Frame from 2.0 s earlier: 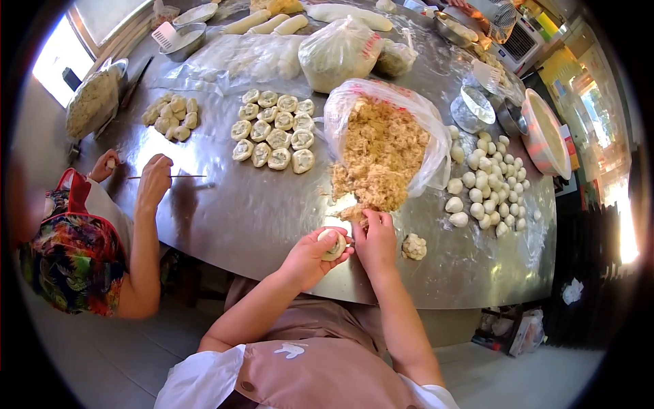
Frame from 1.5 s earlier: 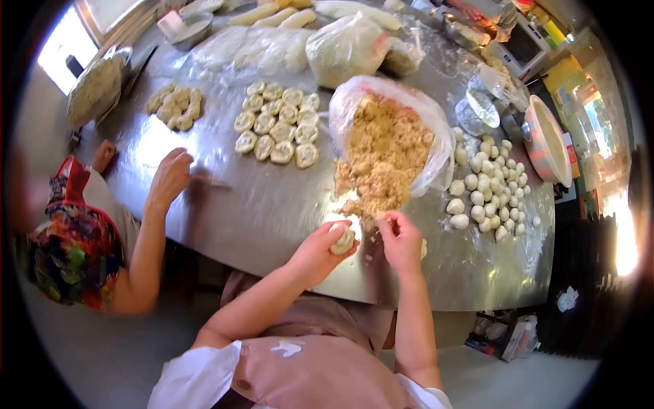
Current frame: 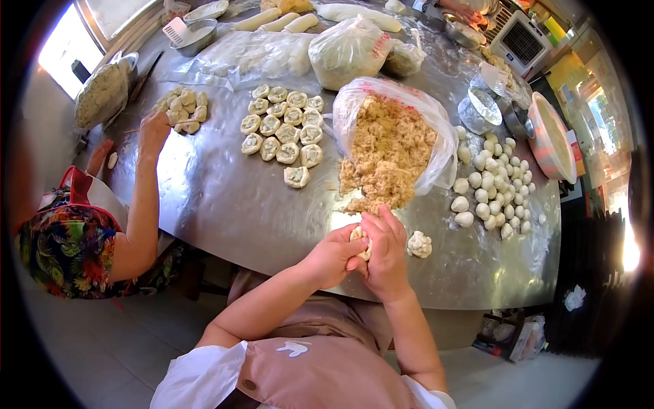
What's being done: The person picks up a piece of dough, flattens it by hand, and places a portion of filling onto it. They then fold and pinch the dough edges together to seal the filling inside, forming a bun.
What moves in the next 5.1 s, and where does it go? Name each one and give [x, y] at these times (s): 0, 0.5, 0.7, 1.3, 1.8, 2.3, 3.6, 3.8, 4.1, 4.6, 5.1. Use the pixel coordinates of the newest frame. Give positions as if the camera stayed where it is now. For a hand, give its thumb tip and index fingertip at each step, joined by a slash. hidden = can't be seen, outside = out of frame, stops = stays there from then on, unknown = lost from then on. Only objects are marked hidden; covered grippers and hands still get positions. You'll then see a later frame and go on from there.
filled dough piece: [361, 242] [362, 253] [370, 235] [368, 237] [377, 233] [352, 226] [356, 261] [373, 272] [364, 298] [339, 290] [324, 252]
left hand: [363, 241]/[375, 228] [369, 245]/[379, 232] [368, 239]/[378, 222] [364, 244]/[376, 201] [377, 229]/[384, 221] [340, 205]/[364, 213] [372, 262]/[367, 263] [382, 284]/[383, 268] [378, 305]/[376, 302] [352, 261]/[344, 286] [313, 209]/[319, 246]
right hand: [344, 260]/[367, 222] [367, 239]/[368, 229] [387, 224]/[381, 211] [376, 225]/[358, 228] [406, 209]/[396, 187] [354, 235]/[353, 213] [382, 258]/[388, 248] [370, 278]/[380, 263] [376, 293]/[381, 289] [404, 256]/[409, 246] [359, 261]/[370, 240]

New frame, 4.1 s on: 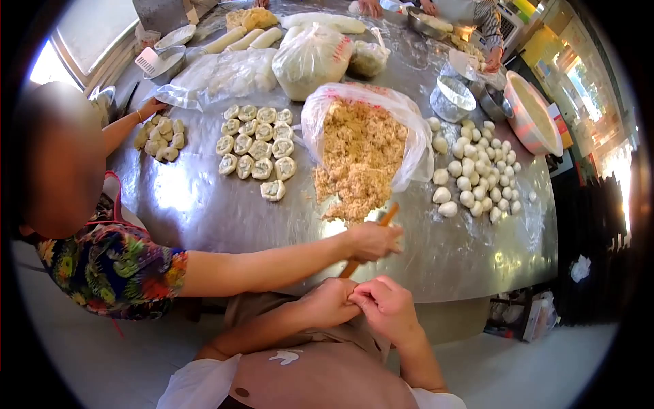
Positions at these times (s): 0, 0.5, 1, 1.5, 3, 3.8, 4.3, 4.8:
filled dough piece: [347, 300] [321, 295] [302, 260] [320, 265] hidden hidden hidden hidden
filled dough piece: [272, 190] [272, 190] [272, 190] [272, 190] [298, 231] [307, 250] [328, 234] [326, 241]
left hand: [363, 306]/[362, 302] [330, 265]/[325, 290] [286, 220]/[297, 254] [315, 239]/[331, 256] [297, 224]/[307, 219] [307, 242]/[316, 236] [331, 230]/[339, 223] [322, 233]/[333, 227]
right hand: [357, 294]/[362, 289] [386, 255]/[390, 244] [339, 264]/[347, 243] [326, 257]/[317, 251] [340, 243]/[356, 213] [342, 224]/[346, 214] [334, 239]/[334, 230] [340, 244]/[352, 220]

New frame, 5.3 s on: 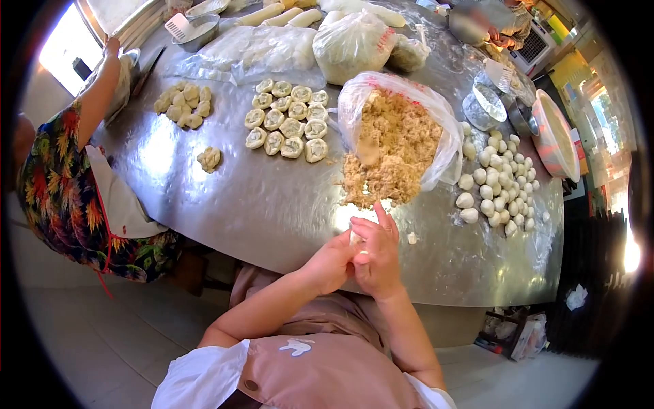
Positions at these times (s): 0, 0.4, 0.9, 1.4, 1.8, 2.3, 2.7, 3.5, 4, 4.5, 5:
filled dough piece: [357, 239] [360, 242] [378, 236] [374, 225] [378, 236] [365, 232] [361, 242] [361, 239] [386, 247] [524, 243] hidden
left hand: [366, 241]/[374, 231] [369, 240]/[379, 229] [375, 238]/[385, 221] [371, 221]/[382, 206] [378, 221]/[388, 219] [336, 202]/[373, 205] [357, 212]/[379, 228] [328, 193]/[377, 206] [358, 212]/[380, 194] [310, 193]/[321, 187] [271, 165]/[261, 161]
right hand: [351, 250]/[358, 229] [367, 234]/[366, 228] [403, 222]/[376, 202] [374, 220]/[378, 197] [422, 233]/[398, 190] [374, 229]/[360, 220] [380, 236]/[352, 236] [383, 237]/[363, 228] [401, 242]/[385, 241] [530, 256]/[518, 249] [438, 238]/[437, 234]

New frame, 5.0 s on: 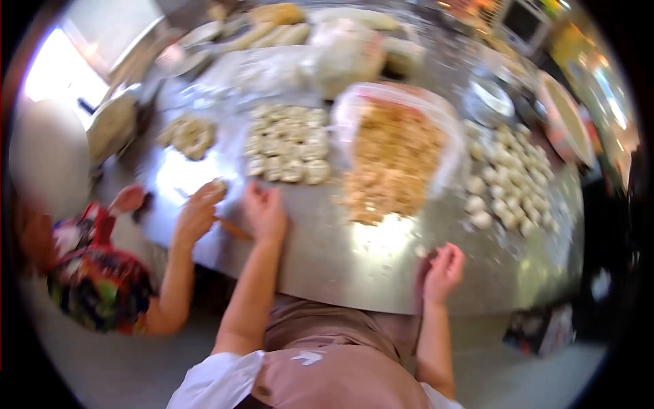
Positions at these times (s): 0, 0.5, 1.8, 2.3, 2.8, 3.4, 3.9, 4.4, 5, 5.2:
filled dough piece: [255, 167] [261, 161] [342, 250] [360, 236] [350, 237] [355, 254] [365, 248] [367, 256] [376, 278] [375, 279]
left hand: [274, 191]/[264, 187] [261, 160]/[251, 164] [349, 246]/[353, 233] [365, 234]/[370, 224] [349, 230]/[359, 221] [360, 244]/[372, 237] [370, 249]/[380, 234] [379, 258]/[385, 230] [394, 309]/[386, 241] [389, 317]/[394, 259]
right hand: [447, 249]/[445, 244] [430, 246]/[431, 244] [385, 230]/[390, 219] [369, 245]/[369, 232] [387, 227]/[393, 213] [350, 256]/[356, 239] [373, 243]/[374, 233] [388, 237]/[364, 226] [367, 254]/[397, 219] [374, 243]/[394, 214]

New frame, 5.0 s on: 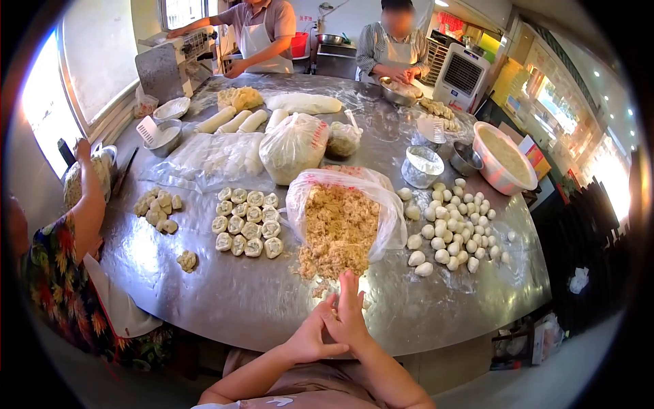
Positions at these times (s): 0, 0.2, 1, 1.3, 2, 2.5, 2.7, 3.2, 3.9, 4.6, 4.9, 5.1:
filled dough piece: [329, 325] [330, 327] [313, 316] [324, 344] [300, 341] [248, 298] [227, 282] [191, 289] [301, 291] [394, 280] [366, 299] [354, 306]
left hand: [348, 347]/[334, 296] [347, 356]/[343, 309] [321, 322]/[320, 313] [334, 349]/[325, 352] [300, 307]/[298, 336] [234, 276]/[249, 298] [206, 266]/[225, 265] [179, 276]/[196, 278] [301, 277]/[318, 280] [401, 268]/[408, 264] [372, 284]/[382, 291] [343, 297]/[349, 285]
right hand: [319, 306]/[340, 278] [324, 298]/[339, 275] [312, 319]/[315, 309] [342, 318]/[344, 318] [375, 308]/[376, 304] [245, 305]/[247, 290] [230, 279]/[235, 275] [188, 283]/[189, 283] [313, 289]/[300, 287] [409, 275]/[384, 290] [382, 292]/[357, 303] [366, 297]/[348, 304]

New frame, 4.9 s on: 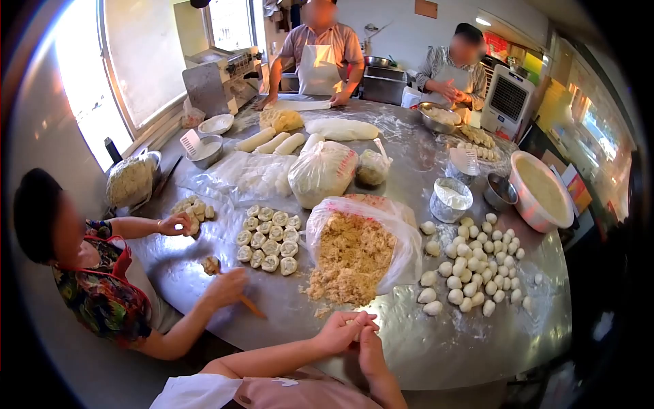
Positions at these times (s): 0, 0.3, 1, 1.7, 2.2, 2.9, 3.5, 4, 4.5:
filled dough piece: [358, 329] [344, 334] [521, 281] hidden hidden hidden hidden hidden hidden
filled dough piece: hidden hidden [278, 281] [278, 281] [281, 281] [276, 300] [302, 306] [312, 305] [310, 310]
left hand: [365, 316]/[376, 325] [332, 324]/[344, 313] [313, 310]/[323, 310] [262, 296]/[259, 289] [281, 286]/[270, 281] [272, 296]/[281, 292] [299, 298]/[308, 296] [313, 306]/[317, 298] [307, 303]/[320, 302]
right hand: [373, 326]/[349, 331] [356, 328]/[340, 331] [526, 288]/[520, 282] [364, 310]/[366, 304] [305, 303]/[309, 284] [324, 321]/[327, 304] [327, 305]/[331, 295] [314, 312]/[317, 300] [293, 326]/[318, 292]

